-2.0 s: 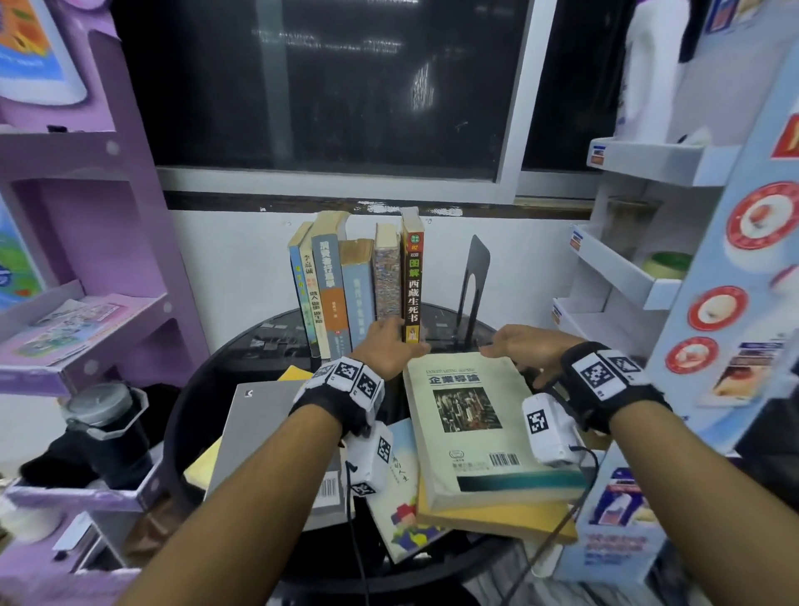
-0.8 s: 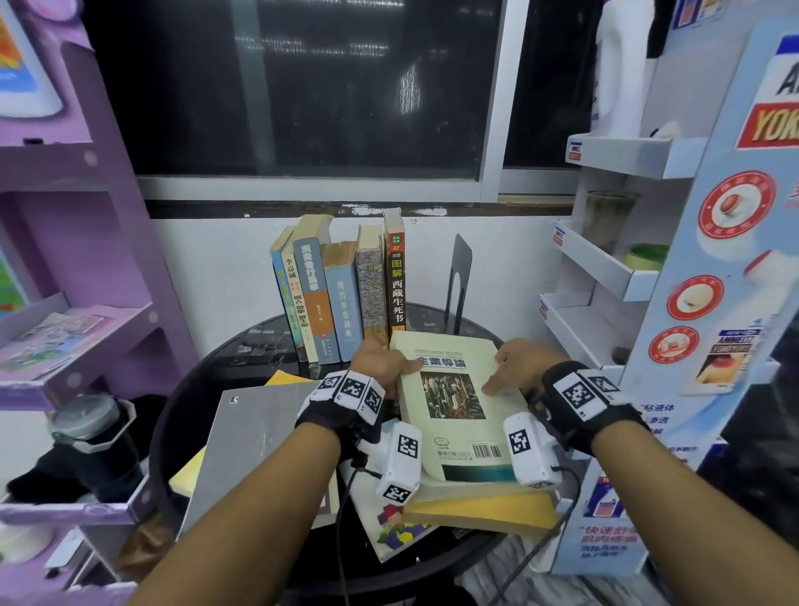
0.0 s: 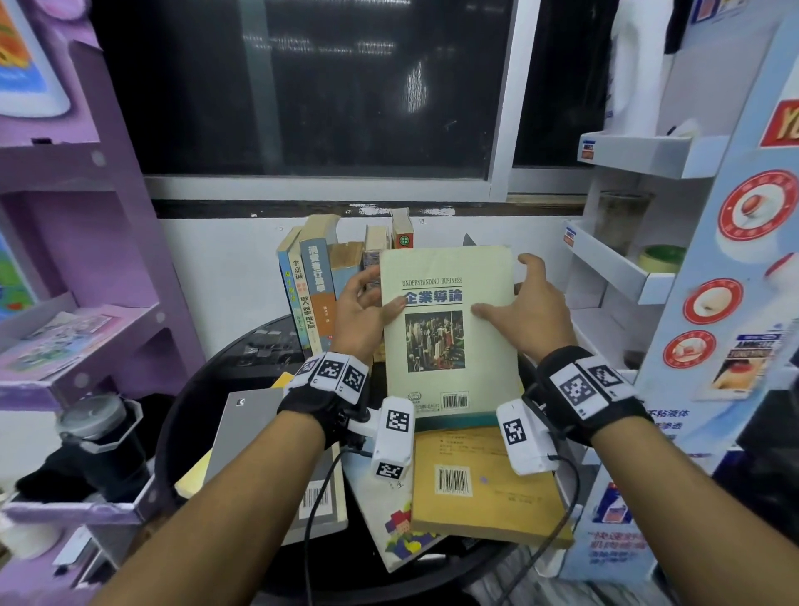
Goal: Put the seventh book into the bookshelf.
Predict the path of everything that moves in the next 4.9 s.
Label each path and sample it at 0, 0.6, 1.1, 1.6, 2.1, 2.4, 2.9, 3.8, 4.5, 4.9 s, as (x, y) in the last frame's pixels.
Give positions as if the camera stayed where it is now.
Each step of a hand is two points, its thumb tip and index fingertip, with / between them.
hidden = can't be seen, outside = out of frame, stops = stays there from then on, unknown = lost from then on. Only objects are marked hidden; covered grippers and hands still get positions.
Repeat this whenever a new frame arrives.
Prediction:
pale green textbook: (451, 335) (454, 340) (454, 346) (454, 355) (474, 324) (482, 302) (441, 273) (423, 285) stops
left hand: (404, 304)/(385, 274) (403, 284)/(406, 277) (397, 283)/(404, 277) (405, 269)/(410, 262) (402, 229)/(393, 213) (412, 226)/(397, 206) (411, 235)/(409, 215) (415, 262)/(409, 218) (413, 282)/(407, 219) (411, 284)/(407, 218)
right hand: (472, 305)/(518, 258) (479, 289)/(513, 256) (478, 281)/(477, 261) (469, 280)/(465, 250) (475, 255)/(481, 221) (484, 234)/(496, 204) (447, 217)/(461, 197) (417, 236)/(427, 223) (411, 291)/(414, 227) (408, 287)/(413, 226)

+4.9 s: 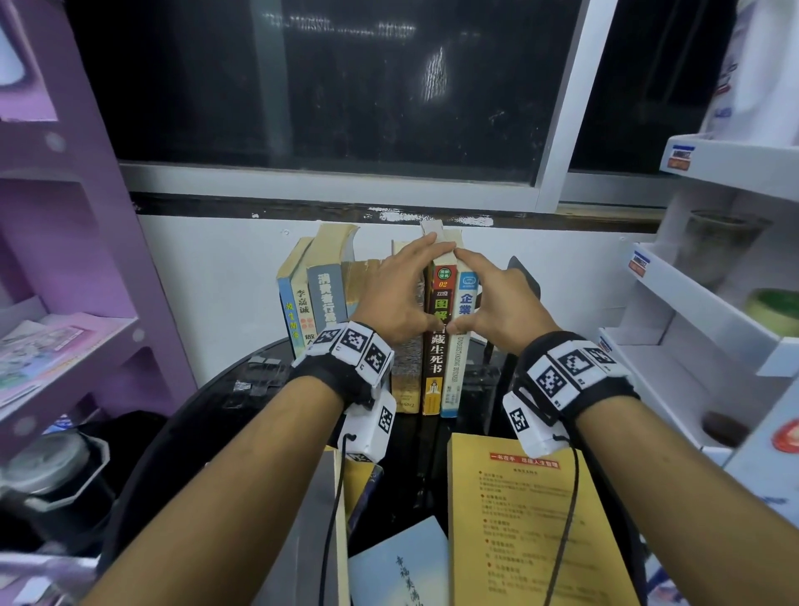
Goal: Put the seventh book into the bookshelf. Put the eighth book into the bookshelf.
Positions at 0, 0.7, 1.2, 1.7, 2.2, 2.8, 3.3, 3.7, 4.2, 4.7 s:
pale green textbook: (459, 335) (453, 338) (460, 347) (463, 396) (405, 541) stops
gray book: (310, 537) (310, 537) (310, 537) (310, 537) (310, 537) (302, 523) (297, 519) (300, 508) (317, 413) (319, 406)
left hand: (449, 327)/(448, 240) (446, 328)/(446, 243) (452, 333)/(444, 247) (413, 370)/(416, 286) (320, 450)/(316, 398) (266, 498)/(239, 455) (249, 499)/(227, 460) (246, 463)/(233, 429) (262, 383)/(247, 334) (267, 373)/(240, 328)
right hand: (445, 330)/(455, 249) (444, 331)/(453, 252) (446, 332)/(458, 252) (448, 344)/(466, 269) (363, 446)/(381, 375) (285, 511)/(323, 446) (276, 539)/(314, 461) (266, 531)/(317, 436) (306, 400)/(342, 327) (317, 388)/(338, 337)

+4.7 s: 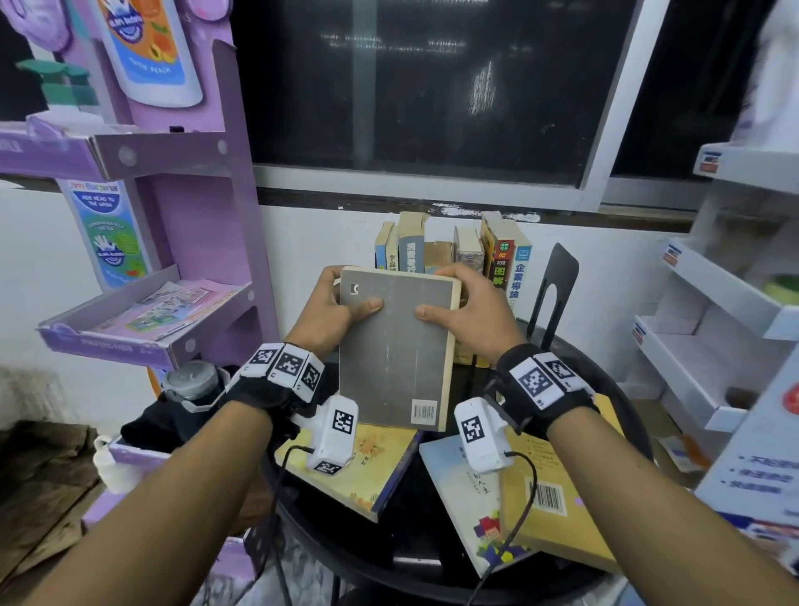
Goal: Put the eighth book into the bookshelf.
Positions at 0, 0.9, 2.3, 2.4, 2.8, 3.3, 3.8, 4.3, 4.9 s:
gray book: (396, 349) (423, 351) (541, 303) (536, 304) (528, 310) (527, 309) (521, 306) stops
left hand: (380, 300)/(361, 271) (412, 288)/(398, 259) (525, 254)/(513, 224) (522, 254)/(513, 225) (521, 255)/(514, 224) (519, 254)/(512, 223) (519, 254)/(511, 224) (517, 253)/(510, 224) (515, 255)/(512, 235)
right hand: (416, 308)/(431, 276) (438, 300)/(437, 262) (551, 256)/(558, 231) (539, 258)/(547, 233) (520, 265)/(529, 244) (520, 316)/(521, 247) (512, 306)/(516, 244) (506, 305)/(512, 246) (506, 306)/(513, 251)

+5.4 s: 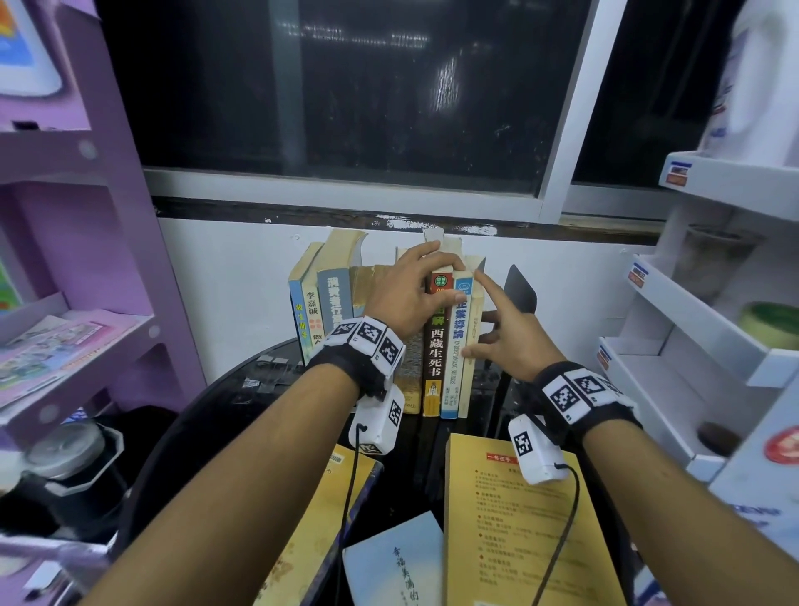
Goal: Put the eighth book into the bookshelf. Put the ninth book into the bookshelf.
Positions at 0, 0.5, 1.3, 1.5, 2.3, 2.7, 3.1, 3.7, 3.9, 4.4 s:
gray book: (471, 340) (473, 344) (488, 348) stops
mustard yellow book with barcode: (522, 525) (522, 525) (526, 547) (523, 542) (517, 537) (519, 533) (518, 512) (498, 413) stops
left hand: (463, 292)/(463, 267) (451, 311)/(445, 259) (470, 431)/(447, 377) (480, 467)/(447, 418) (490, 507)/(462, 440) (491, 505)/(457, 417) (492, 477)/(460, 386) (473, 392)/(467, 298) (472, 382)/(458, 303) (471, 351)/(434, 302)
right hand: (462, 350)/(475, 270) (463, 353)/(480, 279) (505, 458)/(524, 404) (519, 477)/(544, 429) (541, 514)/(558, 465) (541, 513)/(563, 444) (544, 484)/(560, 414) (532, 386)/(570, 314) (526, 390)/(563, 315) (539, 358)/(558, 308)

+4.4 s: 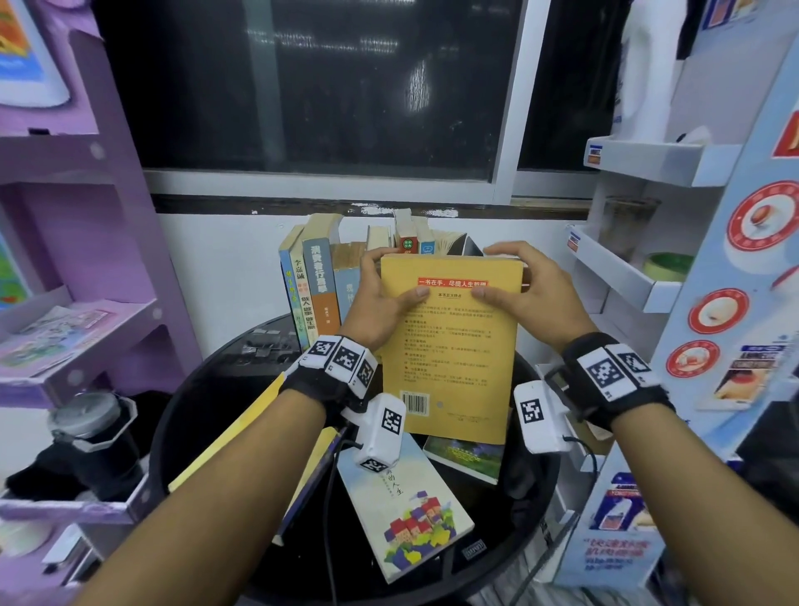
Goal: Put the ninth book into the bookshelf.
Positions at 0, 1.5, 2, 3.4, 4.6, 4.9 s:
mustard yellow book with barcode: (449, 346) (488, 317) (471, 290) (448, 281) (442, 284) (441, 284)
left hand: (425, 288)/(395, 255) (432, 238)/(407, 209) (444, 231)/(415, 210) (444, 243)/(417, 218) (438, 265)/(424, 230) (438, 265)/(423, 231)
right hand: (473, 286)/(486, 250) (494, 258)/(498, 229) (475, 241)/(484, 215) (441, 240)/(447, 221) (438, 226)/(440, 220) (439, 228)/(440, 223)

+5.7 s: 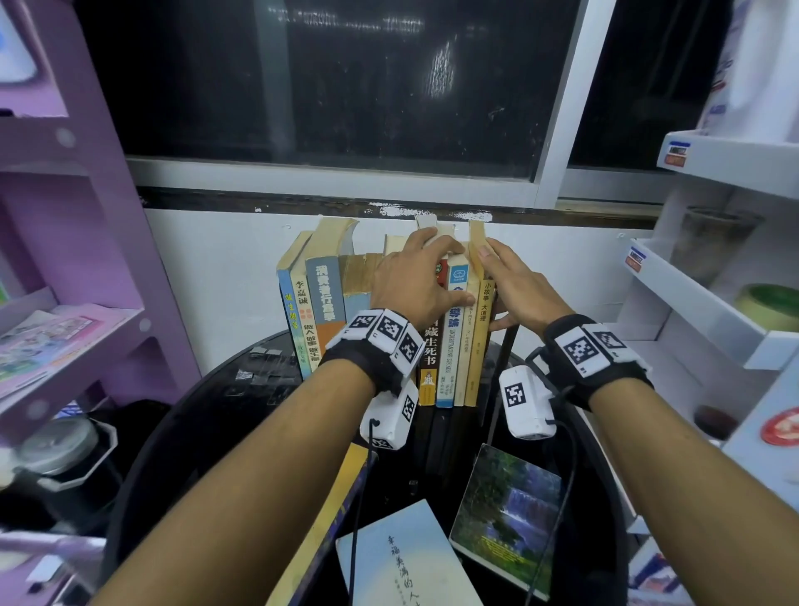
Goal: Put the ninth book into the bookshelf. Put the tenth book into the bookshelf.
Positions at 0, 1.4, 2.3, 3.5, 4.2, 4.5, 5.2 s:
small light blue book with colorful houses: hidden outside (419, 605) (446, 468) (531, 407) (530, 379) (501, 359)
left hand: (475, 296)/(459, 249) (406, 536)/(404, 465) (389, 596)/(399, 513) (441, 417)/(432, 384) (486, 289)/(471, 245) (500, 282)/(485, 228) (484, 292)/(486, 241)
right hand: (479, 245)/(479, 235) (419, 540)/(418, 463) (420, 575)/(419, 498) (458, 417)/(453, 402) (544, 359)/(543, 350) (542, 340)/(538, 327) (502, 333)/(502, 311)

